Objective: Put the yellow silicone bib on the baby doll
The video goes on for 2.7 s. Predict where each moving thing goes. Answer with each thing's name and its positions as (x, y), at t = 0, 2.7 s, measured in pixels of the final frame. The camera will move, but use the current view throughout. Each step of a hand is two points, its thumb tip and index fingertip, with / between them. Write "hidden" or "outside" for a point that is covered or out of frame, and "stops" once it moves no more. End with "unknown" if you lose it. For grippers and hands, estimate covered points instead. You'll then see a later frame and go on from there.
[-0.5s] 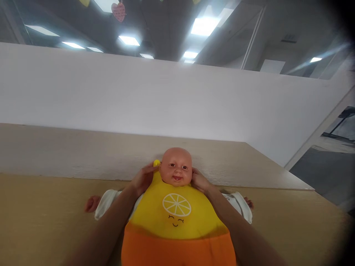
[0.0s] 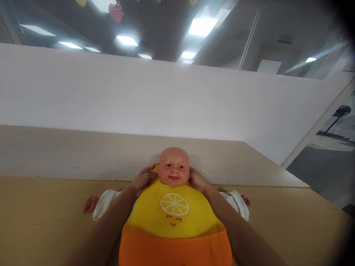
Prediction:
left hand: (161, 176)/(164, 165) (157, 177)/(160, 158)

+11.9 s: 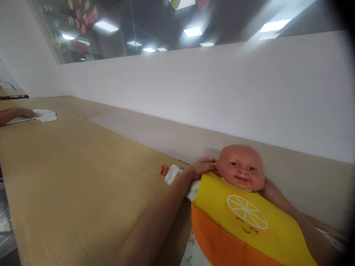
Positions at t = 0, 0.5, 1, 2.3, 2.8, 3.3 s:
yellow silicone bib with orange pocket: (246, 224) (246, 225) (246, 225) (246, 223) (245, 220) (243, 217)
left hand: (221, 170)/(222, 166) (220, 169)/(226, 168) (220, 169)/(226, 169) (217, 171)/(225, 169) (218, 163)/(223, 166) (218, 163)/(225, 166)
right hand: (247, 179)/(245, 177) (253, 182)/(247, 178) stops

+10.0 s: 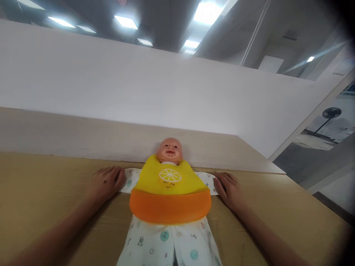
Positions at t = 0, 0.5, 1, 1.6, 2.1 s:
left hand: (123, 173)/(121, 177) (131, 183)/(137, 174) (130, 182)/(137, 174) (132, 182)/(138, 175) (133, 186)/(140, 177)
right hand: (216, 181)/(213, 175) (211, 188)/(206, 175) (212, 185)/(209, 176) stops

